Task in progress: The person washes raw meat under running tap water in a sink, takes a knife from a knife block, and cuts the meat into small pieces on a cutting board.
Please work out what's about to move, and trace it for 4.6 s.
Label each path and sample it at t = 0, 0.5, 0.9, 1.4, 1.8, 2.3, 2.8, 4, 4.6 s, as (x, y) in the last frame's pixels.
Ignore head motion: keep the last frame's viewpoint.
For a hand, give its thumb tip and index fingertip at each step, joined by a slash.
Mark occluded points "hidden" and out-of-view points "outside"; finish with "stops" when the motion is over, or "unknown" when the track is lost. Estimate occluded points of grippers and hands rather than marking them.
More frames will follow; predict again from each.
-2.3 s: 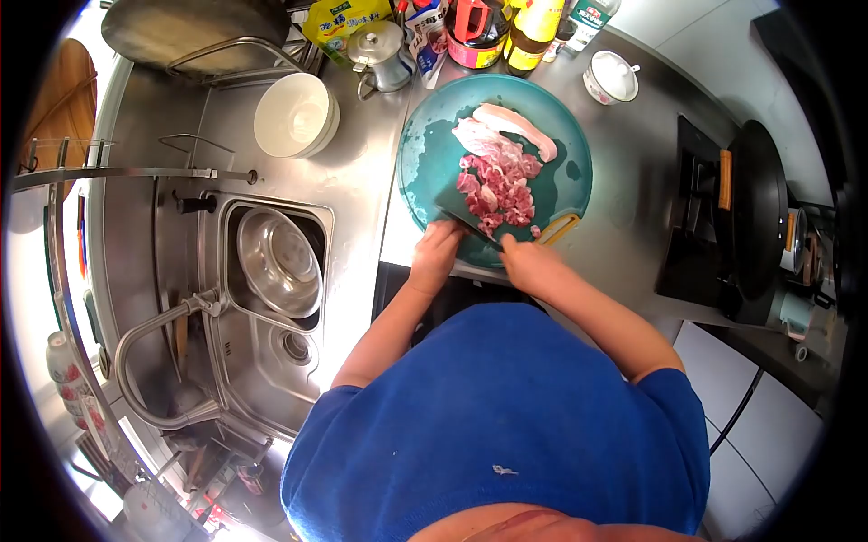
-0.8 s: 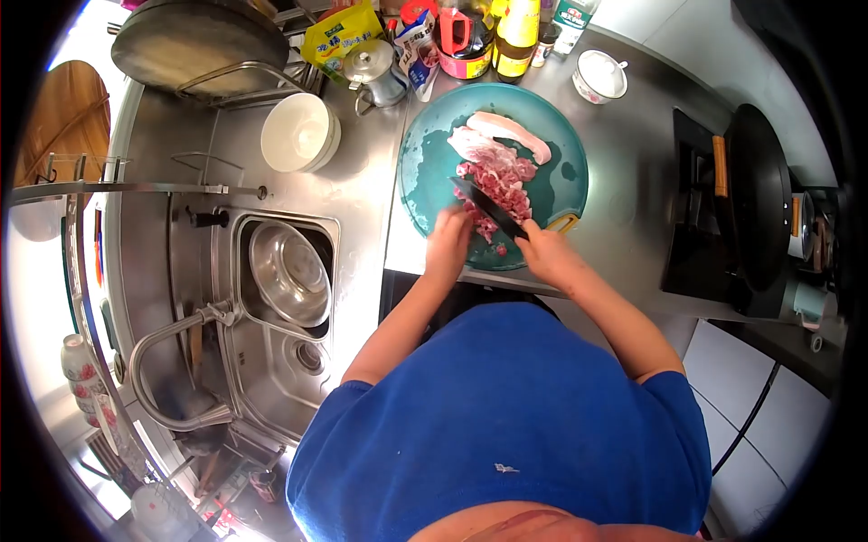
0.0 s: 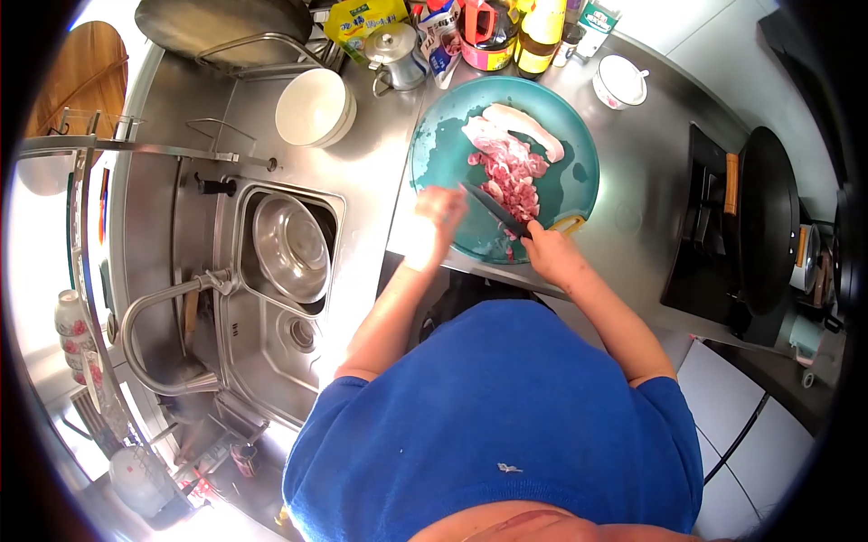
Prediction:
black kitchen knife: (494, 207) (490, 230) (473, 220) (459, 216) (493, 202) (489, 217) (488, 218) (492, 225) (479, 223)
left hand: (467, 210)/(456, 190) (474, 238)/(479, 228) (469, 239)/(470, 231) (470, 246)/(473, 235) (466, 219)/(458, 208) (468, 219)/(473, 211) (464, 222)/(471, 213) (463, 222)/(468, 211) (458, 227)/(461, 219)
right hand: (526, 241)/(536, 236) (521, 258)/(528, 254) (510, 248)/(516, 241) (494, 245)/(498, 235) (521, 235)/(531, 232) (528, 246)/(526, 238) (523, 243)/(524, 236) (529, 251)/(532, 242) (514, 245)/(519, 238)

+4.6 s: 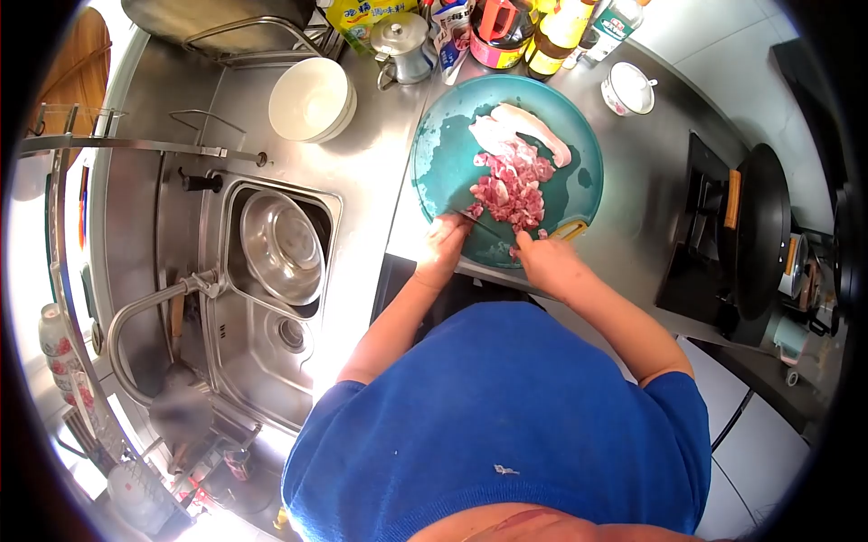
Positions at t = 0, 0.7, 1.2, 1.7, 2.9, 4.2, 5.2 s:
black kitchen knife: (486, 228) (456, 211) (467, 224) (525, 205) (502, 188) (510, 211) (506, 215)
pile of chopped meat: (511, 191) (511, 191) (511, 191) (511, 191) (518, 171) (515, 179) (515, 179)
left hand: (463, 231)/(467, 223) (463, 234)/(470, 229) (459, 238)/(467, 233) (480, 217)/(483, 208) (464, 222)/(461, 191) (458, 228)/(457, 217) (474, 221)/(476, 213)
right hand: (522, 251)/(526, 244) (491, 242)/(501, 235) (501, 252)/(510, 245) (547, 246)/(555, 241) (534, 221)/(544, 217) (537, 242)/(546, 238) (544, 238)/(545, 231)

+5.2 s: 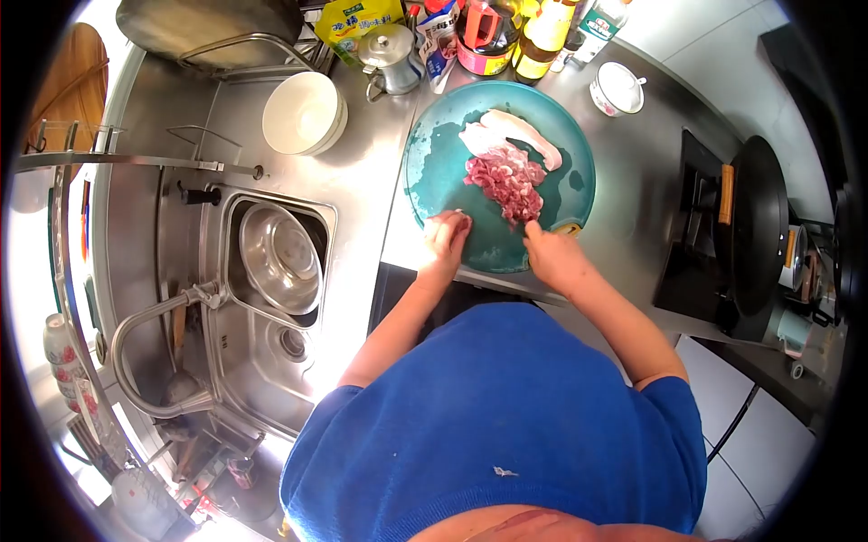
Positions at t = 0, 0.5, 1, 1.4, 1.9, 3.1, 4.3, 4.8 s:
black kitchen knife: (496, 221) (443, 198) (493, 217) (492, 212) (462, 206) (452, 206) (488, 232) (469, 219)
left hand: (466, 227)/(466, 220) (462, 230)/(465, 224) (458, 227)/(460, 215) (473, 245)/(467, 222) (467, 225)/(471, 215) (461, 228)/(465, 220) stops
right hand: (535, 242)/(536, 235) (479, 229)/(482, 220) (525, 248)/(532, 241) (528, 246)/(537, 240) (514, 238)/(509, 230) (502, 239)/(500, 230) (531, 261)/(533, 252) (513, 245)/(515, 236)

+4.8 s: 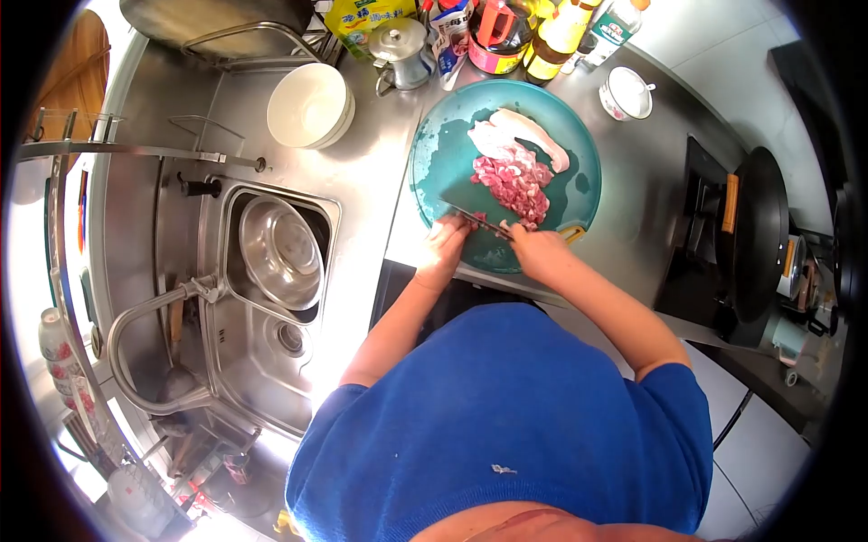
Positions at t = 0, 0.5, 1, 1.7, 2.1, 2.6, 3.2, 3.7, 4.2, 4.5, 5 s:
black kitchen knife: (476, 218) (454, 206) (489, 236) (444, 207) (483, 236) (473, 232) (483, 229) (508, 258) (515, 227) (518, 225) (532, 210)
pale pink slab of meat: (494, 141) (494, 141) (494, 141) (494, 141) (494, 141) (494, 141) (494, 141) (494, 141) (496, 143) (523, 128) (457, 150)
left hand: (464, 232)/(469, 226) (465, 233)/(469, 226) (462, 232)/(467, 225) (460, 236)/(466, 227) (455, 240)/(462, 230) (456, 237)/(464, 231) (458, 222)/(462, 218) (433, 196)/(435, 192) (508, 159)/(513, 155) (530, 134)/(533, 123) (476, 140)/(467, 135)
right hand: (519, 246)/(522, 237) (492, 237)/(498, 231) (526, 262)/(528, 255) (488, 237)/(488, 230) (522, 265)/(525, 256) (508, 259)/(515, 249) (516, 261)/(520, 255) (543, 279)/(543, 272) (550, 249)/(551, 241) (554, 254)/(554, 245) (570, 241)/(570, 235)

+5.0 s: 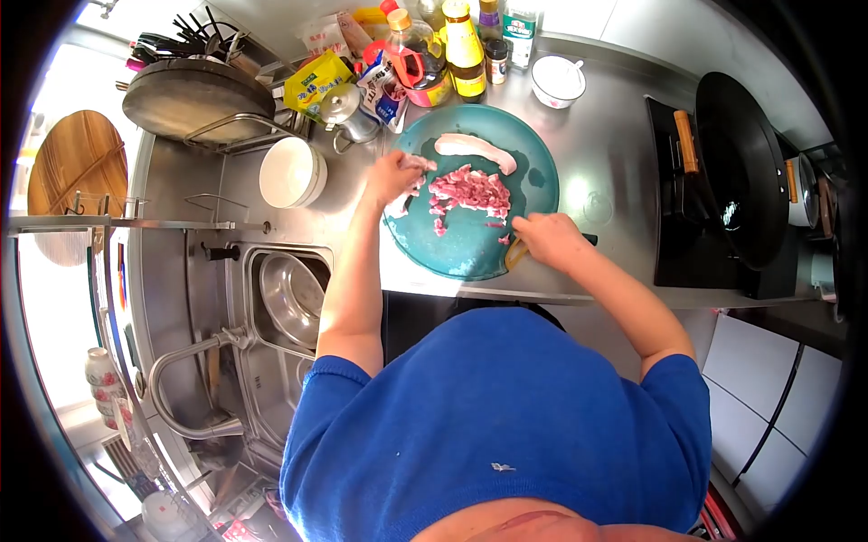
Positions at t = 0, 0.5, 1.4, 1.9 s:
black kitchen knife: (481, 215) (491, 176) (437, 238) (489, 183)
pile of chopped meat: (469, 192) (468, 193) (468, 193) (494, 177)
left hand: (421, 169)/(414, 166) (494, 249)/(494, 235) (397, 234)/(394, 225) (413, 178)/(411, 170)
right hand: (526, 235)/(525, 229) (527, 203)/(534, 200) (481, 250)/(483, 246) (519, 211)/(525, 206)

